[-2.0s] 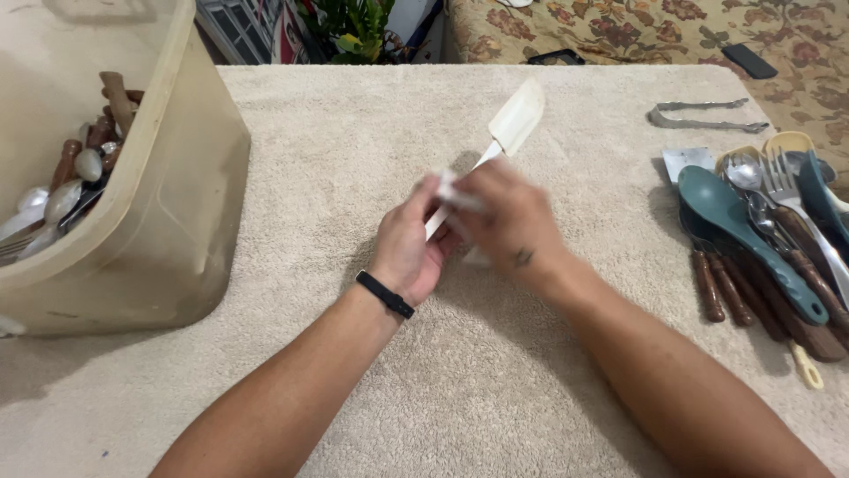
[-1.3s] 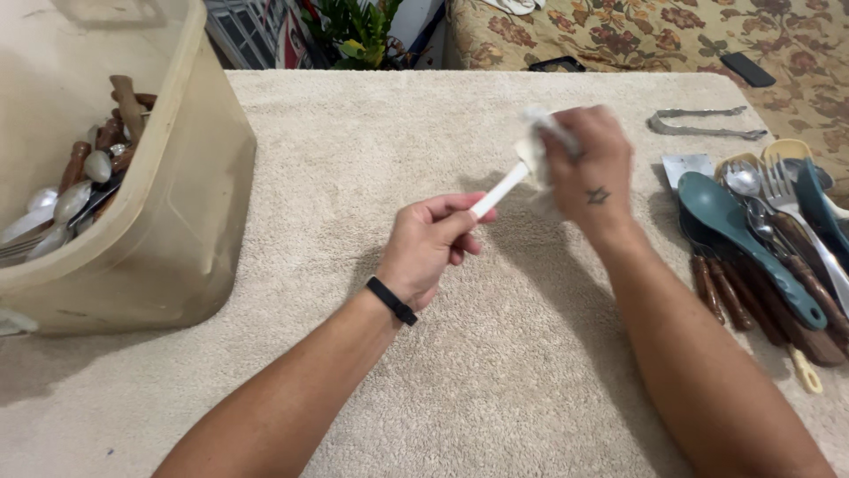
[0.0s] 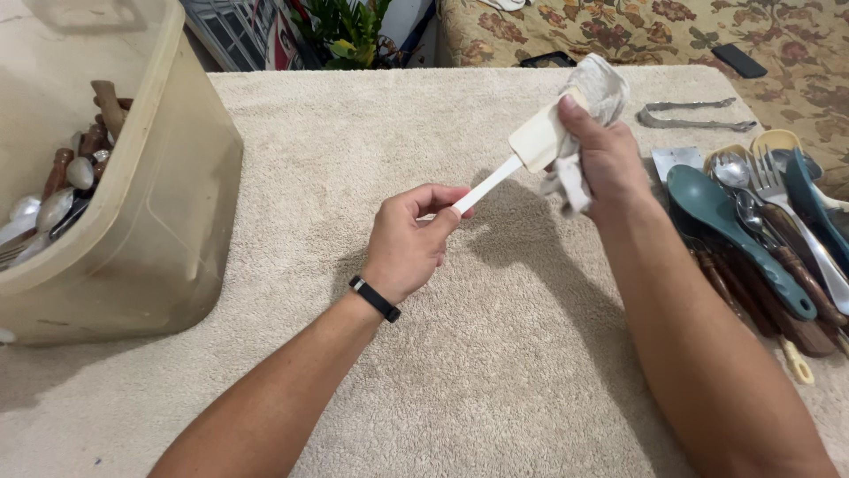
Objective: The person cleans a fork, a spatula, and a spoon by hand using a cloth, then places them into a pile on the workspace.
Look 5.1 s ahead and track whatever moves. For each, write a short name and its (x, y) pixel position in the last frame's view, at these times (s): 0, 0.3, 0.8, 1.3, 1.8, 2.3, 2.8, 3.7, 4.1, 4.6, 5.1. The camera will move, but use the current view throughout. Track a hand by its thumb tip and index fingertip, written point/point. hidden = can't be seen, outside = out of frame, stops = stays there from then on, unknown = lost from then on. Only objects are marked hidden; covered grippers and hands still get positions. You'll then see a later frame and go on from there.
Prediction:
white silicone spatula: (505, 170) (506, 175) (472, 181) (477, 184) (437, 139) (437, 100) (717, 198) (747, 226) stops
small white cloth: (586, 130) (567, 160) (509, 160) (501, 149) (468, 216) (498, 281) stops
left hand: (458, 211)/(469, 195) (458, 219)/(469, 202) (450, 213)/(458, 193) (453, 214)/(463, 193) (421, 187)/(426, 164) (454, 155)/(447, 138) (690, 196)/(675, 195) (726, 239)/(717, 228) (458, 83)/(453, 49) (54, 184)/(66, 184) (42, 193)/(74, 177)
right hand: (559, 108)/(543, 136) (549, 113)/(540, 140) (521, 147)/(513, 145) (511, 159)/(510, 148) (459, 205)/(462, 207) (471, 203)/(471, 163) (790, 287)/(780, 262) (805, 281)/(827, 270) (526, 89)/(529, 72) (134, 192)/(105, 161) (136, 182)/(139, 180)

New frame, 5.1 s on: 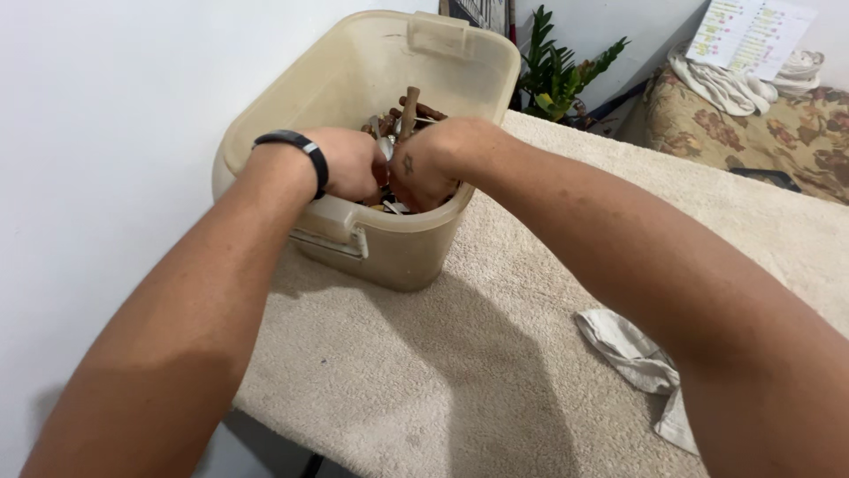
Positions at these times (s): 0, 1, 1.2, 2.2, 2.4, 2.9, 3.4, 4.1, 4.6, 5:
small white cloth: (643, 365) (643, 365) (643, 365) (760, 303) (748, 306) (752, 301) (736, 307) (738, 304) (748, 333) (750, 354)
small metal spoon: hidden (487, 60) (609, 93) (663, 303) (658, 316) (664, 318) (654, 315) (661, 315) (677, 311) (679, 320)
left hand: (370, 197)/(381, 188) (444, 47)/(443, 19) (621, 46)/(627, 26) (665, 307)/(678, 297) (655, 321)/(669, 309) (658, 328)/(670, 310) (655, 319)/(670, 312) (661, 318)/(673, 317) (669, 316)/(676, 324) (676, 325)/(674, 338)
right hand: (426, 208)/(417, 203) (473, 30)/(480, 48) outside/(649, 34) (696, 309)/(689, 289) (691, 309)/(693, 297) (695, 302)/(702, 295) (675, 310)/(680, 304) (676, 312)/(685, 307) (727, 299)/(695, 286) (704, 299)/(683, 308)

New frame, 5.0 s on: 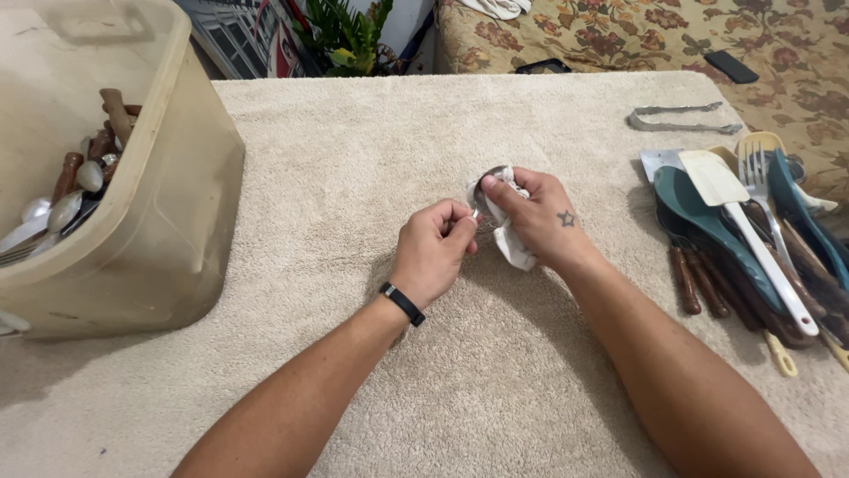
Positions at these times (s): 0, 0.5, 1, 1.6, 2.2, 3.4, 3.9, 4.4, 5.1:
small white cloth: (508, 226) (502, 219) (481, 181) (470, 171) (475, 173) (496, 202) (500, 207) (506, 212) (480, 204)
small metal spoon: (475, 214) (471, 204) (460, 208) (451, 205) (455, 200) (466, 196) (468, 206) (470, 214) (457, 209)
left hand: (473, 220)/(477, 231) (465, 212)/(471, 226) (448, 211)/(466, 212) (448, 208)/(464, 205) (447, 202)/(460, 196) (460, 206)/(474, 194) (461, 218)/(477, 209) (462, 224)/(481, 216) (447, 212)/(461, 201)
right hand: (491, 185)/(483, 200) (492, 174)/(481, 188) (479, 183)/(481, 167) (459, 196)/(463, 191) (465, 192)/(464, 187) (482, 160)/(478, 169) (482, 185)/(479, 194) (482, 197)/(483, 203) (474, 174)/(459, 178)

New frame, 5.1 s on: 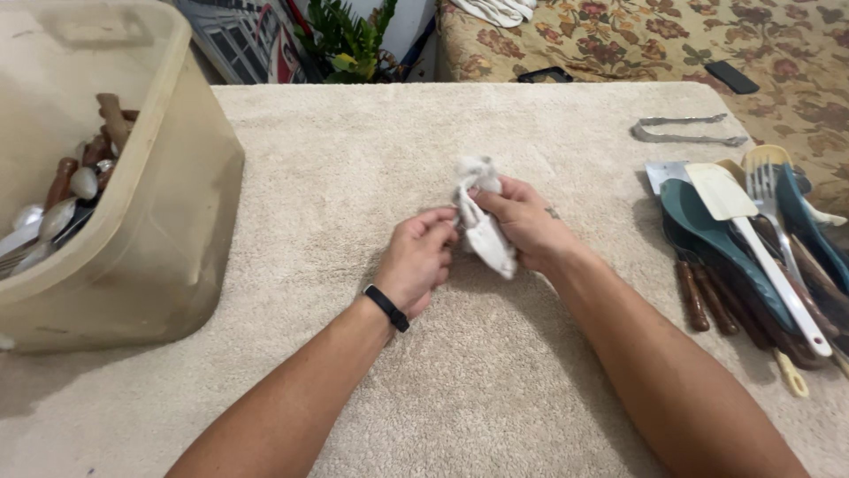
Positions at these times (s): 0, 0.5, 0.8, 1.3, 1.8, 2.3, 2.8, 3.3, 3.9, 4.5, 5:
small white cloth: (482, 219) (499, 208) (495, 182) (480, 195) (449, 216) (464, 204) (434, 232) (446, 211) (481, 184) (489, 194) (444, 218)
small metal spoon: (458, 223) (463, 217) (455, 214) (451, 223) (449, 215) (461, 237) (433, 223) (439, 225) (467, 210) (470, 216) (441, 226)
left hand: (448, 226)/(462, 215) (456, 228)/(472, 218) (450, 227)/(457, 202) (437, 199)/(458, 215) (424, 190)/(449, 215) (421, 194)/(455, 213) (389, 189)/(455, 195) (411, 191)/(464, 202) (462, 222)/(470, 208) (464, 223)/(474, 212) (417, 186)/(454, 204)
right hand: (475, 189)/(460, 193) (489, 186)/(485, 183) (486, 183)/(489, 181) (475, 200)/(481, 193) (453, 225)/(452, 214) (468, 211)/(467, 203) (433, 247)/(434, 241) (443, 228)/(445, 224) (478, 193)/(476, 191) (488, 186)/(483, 186) (448, 233)/(445, 225)

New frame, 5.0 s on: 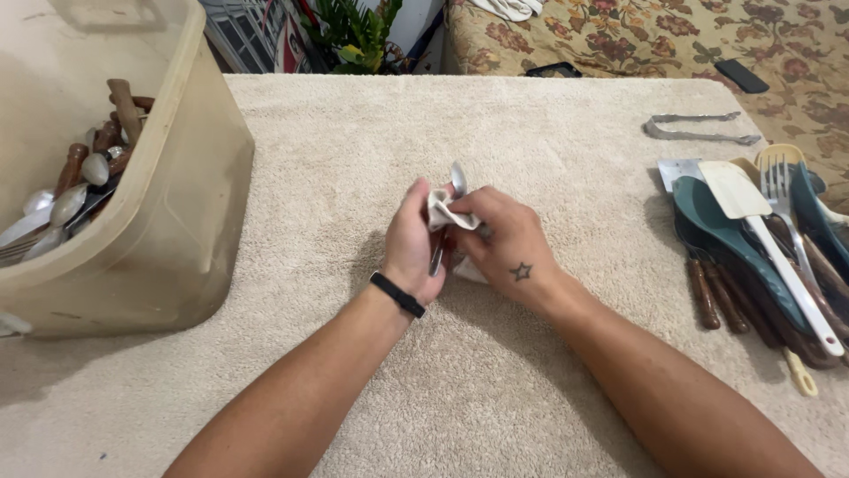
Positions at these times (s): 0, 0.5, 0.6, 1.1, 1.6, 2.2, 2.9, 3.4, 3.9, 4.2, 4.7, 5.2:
small white cloth: (450, 212) (442, 227) (456, 208) (443, 256) (500, 175) (476, 190) (430, 260) (516, 181) (501, 160) (481, 174) (500, 200) (503, 193)
small metal spoon: (446, 220) (446, 217) (450, 222) (443, 220) (477, 220) (466, 214) (431, 207) (469, 213) (473, 214) (461, 217) (465, 208) (476, 217)
left hand: (421, 180)/(460, 198) (385, 174)/(462, 191) (393, 176)/(465, 194) (397, 177)/(456, 195) (475, 230)/(488, 207) (462, 221)/(476, 209) (387, 171)/(443, 180) (463, 226)/(474, 193) (469, 212)/(478, 199) (461, 223)/(468, 197) (466, 220)/(468, 195) (474, 226)/(484, 211)
right hand: (454, 227)/(450, 219) (442, 247)/(441, 233) (455, 220)/(454, 213) (433, 274)/(439, 262) (496, 181)/(491, 175) (475, 195)/(475, 195) (427, 274)/(426, 267) (511, 162)/(508, 161) (496, 169)/(503, 157) (477, 186)/(486, 178) (511, 171)/(498, 169) (487, 179)/(483, 175)

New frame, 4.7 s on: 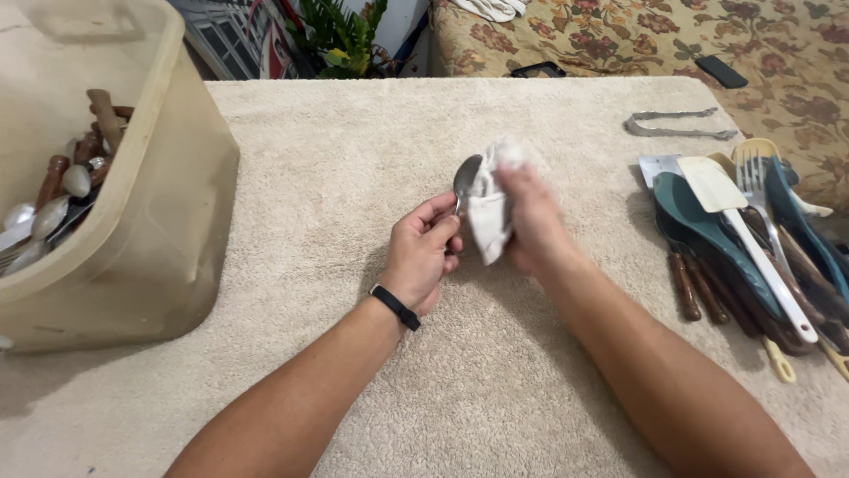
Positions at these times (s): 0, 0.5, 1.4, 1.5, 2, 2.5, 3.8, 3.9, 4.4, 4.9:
small white cloth: (492, 200) (494, 193) (498, 204) (488, 209) (499, 213) (521, 236) (484, 221) (494, 241) (491, 229) (488, 182)
small metal spoon: (458, 208) (468, 218) (471, 212) (464, 204) (475, 177) (476, 191) (456, 172) (442, 176) (460, 171) (445, 169)
left hand: (459, 221)/(460, 196) (466, 226)/(477, 211) (468, 221)/(476, 203) (465, 216)/(472, 196) (474, 177)/(467, 157) (454, 162)/(456, 170) (446, 159)/(445, 161) (417, 142)/(416, 145) (443, 153)/(442, 159) (399, 143)/(400, 150)
right hand: (503, 172)/(490, 169) (478, 180)/(475, 175) (486, 160)/(483, 184) (498, 156)/(483, 172) (481, 182)/(473, 194) (484, 218)/(494, 236) (461, 193)/(465, 212) (466, 219)/(481, 234) (463, 202)/(467, 223) (489, 202)/(500, 188)

